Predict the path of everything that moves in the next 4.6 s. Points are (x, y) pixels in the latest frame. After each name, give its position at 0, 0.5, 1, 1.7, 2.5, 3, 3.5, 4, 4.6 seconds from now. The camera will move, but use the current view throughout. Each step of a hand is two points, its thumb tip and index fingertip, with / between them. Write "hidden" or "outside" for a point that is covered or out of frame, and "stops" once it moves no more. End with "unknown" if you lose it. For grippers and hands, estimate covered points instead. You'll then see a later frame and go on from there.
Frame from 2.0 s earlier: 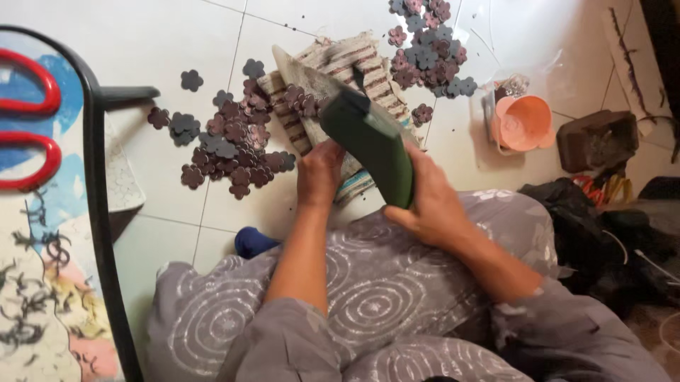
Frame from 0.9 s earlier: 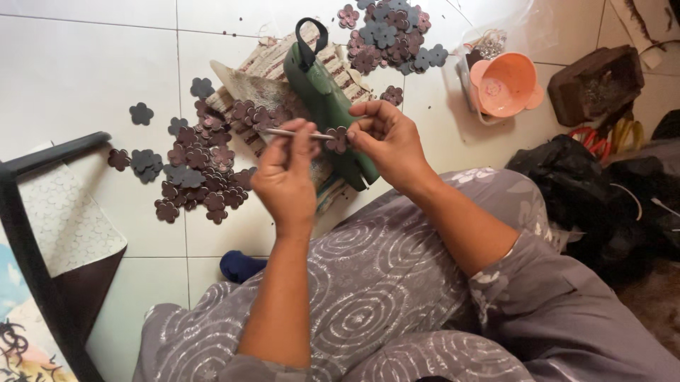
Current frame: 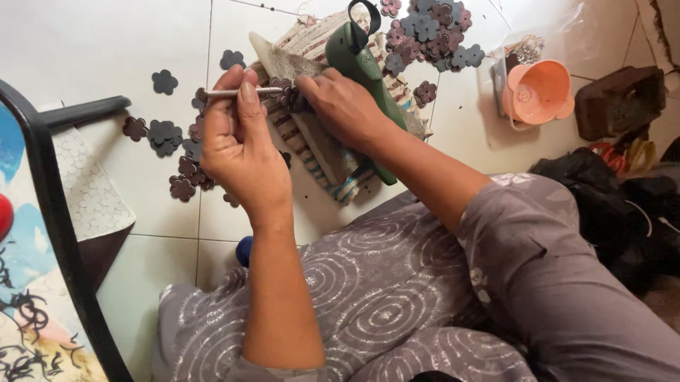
green plastic shoe last: (364, 83) (364, 83) (363, 96) (363, 95) (381, 84) (624, 100) (637, 132) (634, 95) (370, 91)
thin metal hole punch: (242, 92) (272, 102) (305, 127) (306, 127) (327, 127) (332, 119) (334, 118) (335, 119) (325, 120)
brown leather flower cutout: (303, 101) (315, 118) (327, 135) (327, 135) hidden hidden hidden hidden hidden
left hand: (247, 90)/(240, 71) (274, 99)/(274, 87) (310, 127)/(311, 122) (314, 127)/(314, 121) (330, 132)/(326, 122) (334, 129)/(328, 119) (337, 127)/(333, 119) (336, 127)/(331, 120) (330, 125)/(327, 119)
right hand: (313, 98)/(304, 85) (323, 116)/(305, 99) (357, 169)/(392, 88) (356, 171)/(393, 89) (379, 160)/(411, 81) (420, 188)/(462, 124) (439, 206)/(505, 136) (424, 197)/(466, 136) (371, 164)/(406, 97)

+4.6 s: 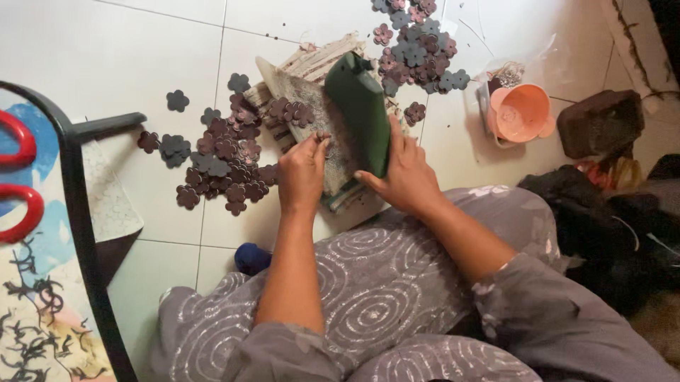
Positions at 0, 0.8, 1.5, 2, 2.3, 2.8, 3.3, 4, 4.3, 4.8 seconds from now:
thin metal hole punch: (321, 137) (343, 138) (222, 113) (235, 113) (263, 116) (301, 137) (300, 140) (305, 137) stops
brown leather flower cutout: hidden (305, 116) (305, 116) (302, 117) (310, 129) (324, 149) stops
left hand: (325, 141)/(323, 135) (350, 140)/(348, 132) (234, 111)/(226, 92) (245, 109)/(239, 93) (268, 112)/(264, 100) (307, 138)/(307, 132) (307, 140)/(308, 136) (312, 141)/(313, 136) stops
right hand: (363, 178)/(395, 117) (380, 152)/(385, 126) (358, 123)/(353, 100) (315, 114)/(301, 89) (324, 139)/(313, 132) (359, 180)/(390, 115) stops

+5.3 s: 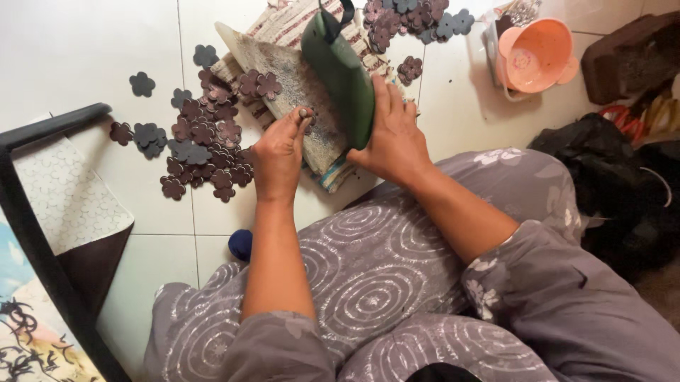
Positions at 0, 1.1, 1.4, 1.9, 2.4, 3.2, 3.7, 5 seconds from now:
green plastic shoe last: (342, 81) (349, 120) (516, 35) (443, 50) (348, 76) (343, 103) (343, 103) (330, 104)
thin metal hole punch: (305, 114) (310, 106) (311, 104) (312, 108) (308, 106) (321, 102) (170, 93) (262, 97)
brown leather flower cutout: (309, 119) hidden hidden hidden hidden (351, 109) hidden hidden
left hand: (308, 121)/(304, 107) (309, 117)/(310, 107) (312, 112)/(308, 98) (312, 115)/(309, 99) (308, 115)/(308, 105) (326, 103)/(322, 94) (176, 89)/(166, 73) (270, 97)/(272, 92)
right hand: (350, 156)/(380, 72) (363, 190)/(384, 114) (409, 185)/(432, 117) (379, 180)/(403, 106) (352, 152)/(380, 80) (367, 112)/(375, 84) (363, 73)/(368, 34) (349, 169)/(365, 73)

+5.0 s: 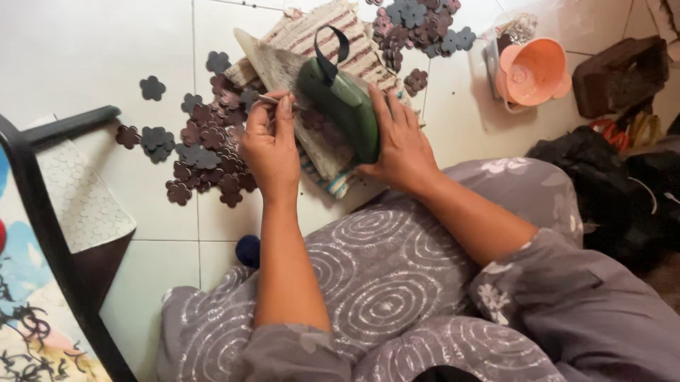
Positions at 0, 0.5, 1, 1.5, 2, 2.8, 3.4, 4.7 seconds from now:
green plastic shoe last: (343, 109) (368, 70) (366, 70) (365, 76) (386, 44) (596, 72) (356, 109) (371, 117)
thin metal hole punch: (276, 101) (290, 115) (291, 115) (306, 114) (311, 107) (320, 105) hidden (332, 90)
brown leather flower cutout: (311, 119) (311, 119) (311, 119) (311, 119) (311, 119) hidden hidden (358, 93)
left hand: (285, 101)/(286, 97) (297, 116)/(301, 108) (300, 116)/(302, 111) (311, 115)/(308, 108) (314, 113)/(308, 105) (320, 110)/(312, 101) (320, 112)/(315, 104) (342, 92)/(340, 81)
right hand: (357, 174)/(378, 81) (370, 138)/(396, 71) (369, 137)/(396, 70) (362, 156)/(397, 73) (387, 160)/(426, 57) (379, 187)/(415, 103) (376, 178)/(393, 105) (361, 132)/(385, 72)

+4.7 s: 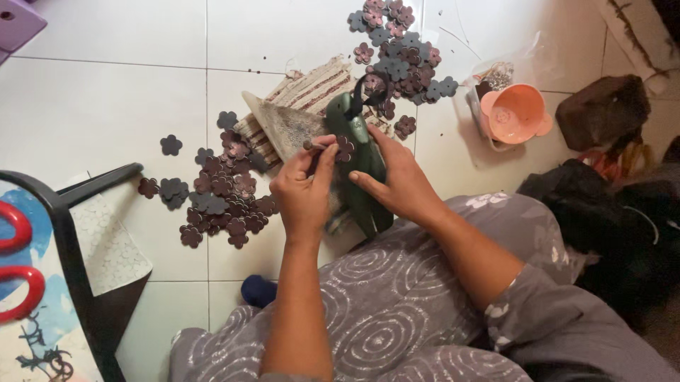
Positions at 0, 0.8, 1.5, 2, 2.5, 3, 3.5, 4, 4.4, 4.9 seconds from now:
green plastic shoe last: (360, 164) (354, 166) (354, 166) (354, 166) (354, 166) (354, 166) (354, 166) (354, 166) (355, 142) (358, 121)
thin metal hole punch: (321, 146) (343, 150) (173, 194) (125, 196) (135, 191) (156, 188) (173, 184) (223, 171) (267, 147) (268, 149)
brown leather flower cutout: (343, 149) (364, 157) hidden hidden hidden hidden hidden hidden hidden hidden
brown leather flower cutout: hidden hidden hidden hidden (268, 205) (293, 153) (297, 148) stops
brown leather flower cutout: hidden hidden hidden hidden hidden (304, 145) (312, 136) (312, 168) stops
left hand: (330, 148)/(328, 138) (352, 155)/(350, 144) (189, 191)/(167, 175) (117, 191)/(107, 174) (135, 186)/(130, 167) (151, 183)/(146, 164) (168, 180)/(162, 162) (220, 169)/(220, 154) (276, 144)/(263, 130) (279, 148)/(272, 140)
right hand: (351, 178)/(371, 125) (377, 157)/(378, 162) (386, 142)/(394, 112) (266, 211)/(261, 198) (272, 212)/(270, 201) (311, 156)/(309, 145) (315, 142)/(317, 131) (350, 162)/(361, 125) (353, 203)/(386, 136) (355, 182)/(389, 121)

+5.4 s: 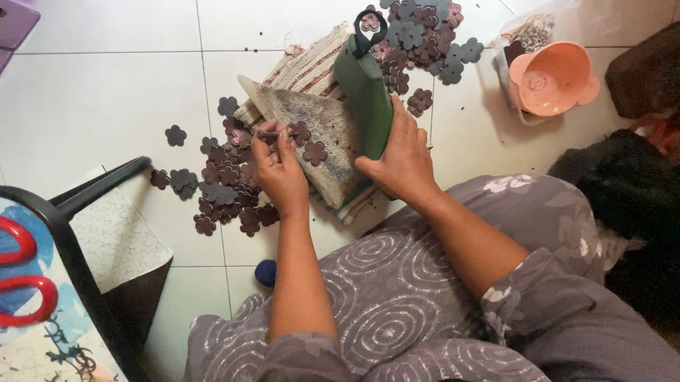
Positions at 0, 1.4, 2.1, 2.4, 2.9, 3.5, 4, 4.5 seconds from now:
green plastic shoe last: (365, 98) (305, 148) (430, 53) (310, 137) (339, 150) (371, 113) stops
thin metal hole punch: (273, 134) hidden (301, 114) (291, 116) (276, 120) (297, 147) (303, 149) (317, 150)
left hand: (283, 134)/(276, 124) (301, 129)/(298, 118) (303, 124)/(296, 111) (302, 132)/(300, 117) (278, 121)/(278, 114) (306, 148)/(307, 141) (310, 150)/(310, 144) (321, 152)/(320, 145)
right hand: (360, 164)/(400, 96) (362, 215)/(354, 124) (370, 203)/(384, 128) (355, 202)/(353, 120) (375, 206)/(373, 129) (382, 171)/(397, 104) stops

